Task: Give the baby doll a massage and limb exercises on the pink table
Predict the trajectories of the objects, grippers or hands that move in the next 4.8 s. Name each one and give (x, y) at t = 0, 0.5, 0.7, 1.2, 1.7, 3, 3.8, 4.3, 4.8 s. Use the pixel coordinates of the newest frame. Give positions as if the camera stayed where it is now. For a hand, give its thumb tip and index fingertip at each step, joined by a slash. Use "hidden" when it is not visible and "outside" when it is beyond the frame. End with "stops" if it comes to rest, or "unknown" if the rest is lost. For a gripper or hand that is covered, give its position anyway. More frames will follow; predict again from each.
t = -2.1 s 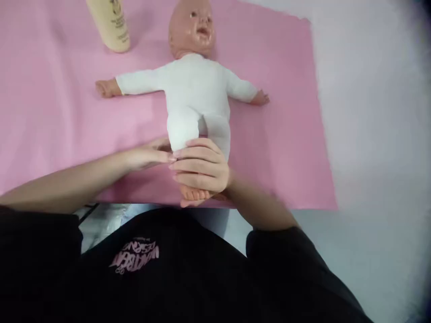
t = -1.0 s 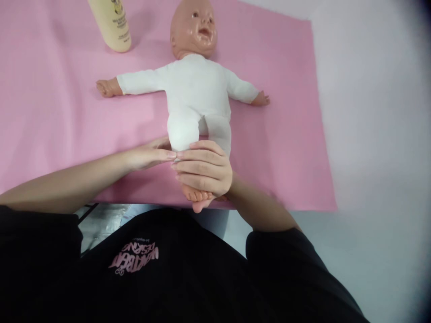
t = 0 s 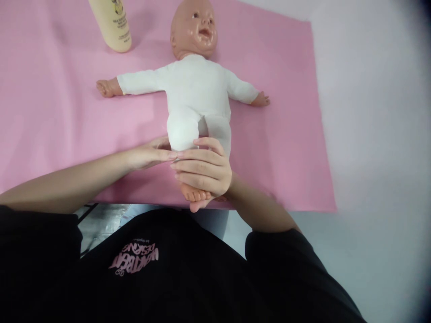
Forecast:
left hand: (181, 158)/(196, 148) (182, 158)/(195, 146) (182, 155)/(195, 148) (182, 156)/(194, 151) (182, 159)/(193, 153) (182, 154)/(194, 151) (182, 153)/(193, 151) (182, 156)/(187, 157) (182, 152)/(188, 157)
right hand: (175, 183)/(171, 176) (179, 188)/(171, 183) (176, 189)/(170, 179) (176, 184)/(169, 178) (175, 184)/(171, 177) (177, 184)/(171, 177) (178, 182)/(171, 177) (175, 194)/(169, 183) (171, 200)/(168, 184)

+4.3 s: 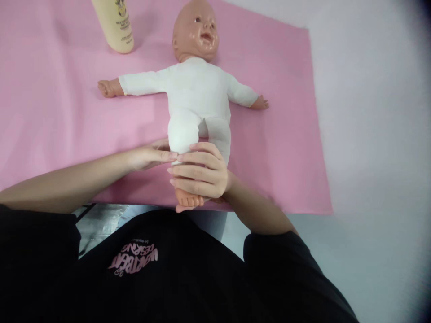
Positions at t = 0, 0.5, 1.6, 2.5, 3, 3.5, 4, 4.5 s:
right hand: (175, 195)/(169, 184) (170, 201)/(167, 184) (167, 196)/(168, 189) (219, 175)/(187, 155) (185, 154)/(202, 157) (176, 156)/(194, 158) (201, 118)/(216, 104) (206, 128)/(224, 95)

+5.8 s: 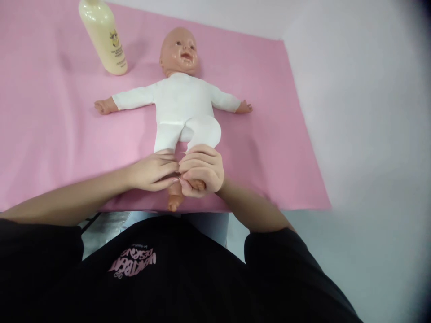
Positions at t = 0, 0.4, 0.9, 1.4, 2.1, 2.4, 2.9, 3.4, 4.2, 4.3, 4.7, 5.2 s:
left hand: (180, 181)/(179, 176) (178, 183)/(185, 180) (178, 181)/(180, 176) (178, 180)/(178, 175) (179, 181)/(187, 181) (183, 194)/(185, 192) (183, 190)/(181, 188) (186, 188)/(181, 186) (182, 187)/(184, 188) (182, 187)/(179, 188) (181, 187)/(187, 189) (179, 171)/(178, 172)
right hand: (179, 180)/(180, 177) (177, 199)/(177, 180) (182, 194)/(180, 175) (179, 193)/(180, 174) (169, 190)/(177, 173) (169, 192)/(175, 170) (159, 183)/(164, 164) (158, 188)/(168, 170) (166, 168)/(167, 164) (167, 165)/(168, 163) (171, 168)/(173, 168) (177, 205)/(174, 194)

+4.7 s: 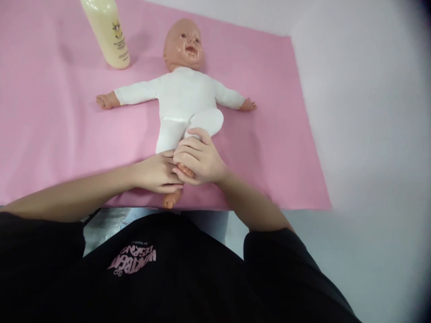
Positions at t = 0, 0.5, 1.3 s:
left hand: (183, 185)/(188, 187) (180, 169)/(179, 170) (172, 140)/(178, 135)
right hand: (173, 166)/(175, 166) (179, 203)/(175, 191) (168, 184)/(163, 188)

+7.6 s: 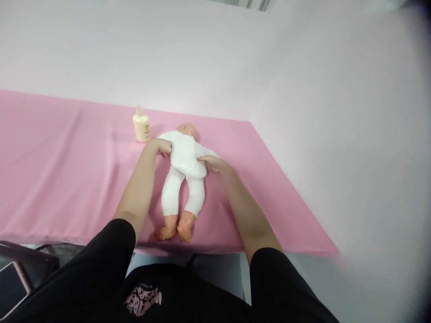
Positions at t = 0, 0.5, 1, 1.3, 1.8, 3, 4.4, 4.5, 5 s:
left hand: (172, 161)/(175, 160) (177, 147)/(174, 149) (177, 150)/(176, 147) (176, 143)/(175, 142) (124, 111)/(139, 104) (153, 113)/(146, 108) (185, 155)/(186, 147) (184, 155)/(186, 147) (187, 168)/(191, 168)

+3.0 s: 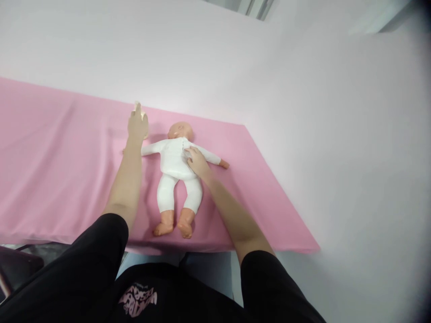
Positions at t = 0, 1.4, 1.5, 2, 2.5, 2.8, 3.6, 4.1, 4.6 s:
left hand: (152, 111)/(145, 105) (183, 155)/(184, 146) (181, 154)/(183, 146) (184, 167)/(188, 167) (179, 153)/(180, 146) (175, 153)/(172, 142) (173, 154)/(171, 143) (173, 154)/(170, 144) (175, 156)/(180, 146)
right hand: (190, 159)/(183, 150) (180, 159)/(177, 166) (180, 158)/(177, 165) (179, 155)/(174, 149) (180, 159)/(186, 149) (171, 167)/(176, 154) (189, 155)/(197, 147) (173, 166)/(179, 153) (186, 154)/(190, 143)

